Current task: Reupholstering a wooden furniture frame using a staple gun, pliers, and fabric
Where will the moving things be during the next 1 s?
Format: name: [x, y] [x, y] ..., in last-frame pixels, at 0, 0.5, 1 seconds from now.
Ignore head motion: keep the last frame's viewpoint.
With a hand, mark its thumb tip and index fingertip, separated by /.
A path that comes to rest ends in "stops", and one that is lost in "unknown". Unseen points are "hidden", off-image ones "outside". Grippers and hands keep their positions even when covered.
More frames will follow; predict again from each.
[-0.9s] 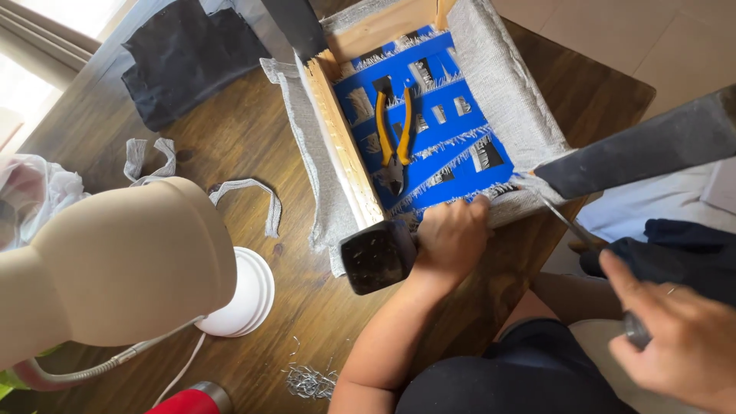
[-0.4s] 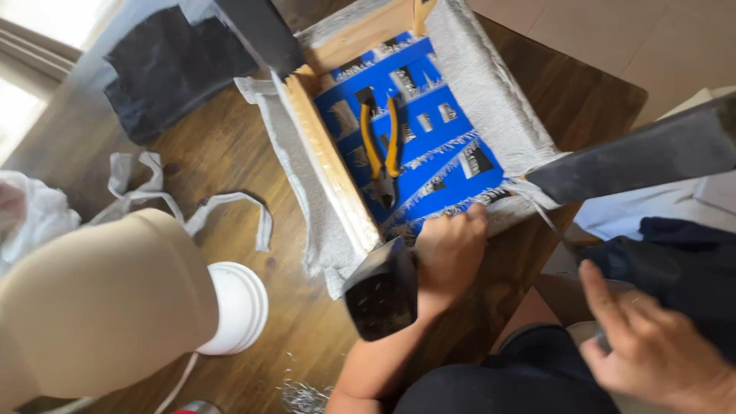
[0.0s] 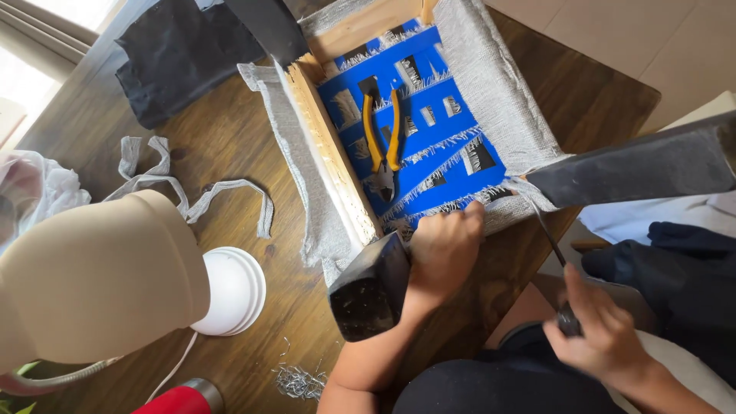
black-handled screwdriver: [558, 262] [583, 271] [575, 269]
right hand: [559, 314]/[572, 270] [603, 327]/[595, 273] [599, 326]/[587, 274]

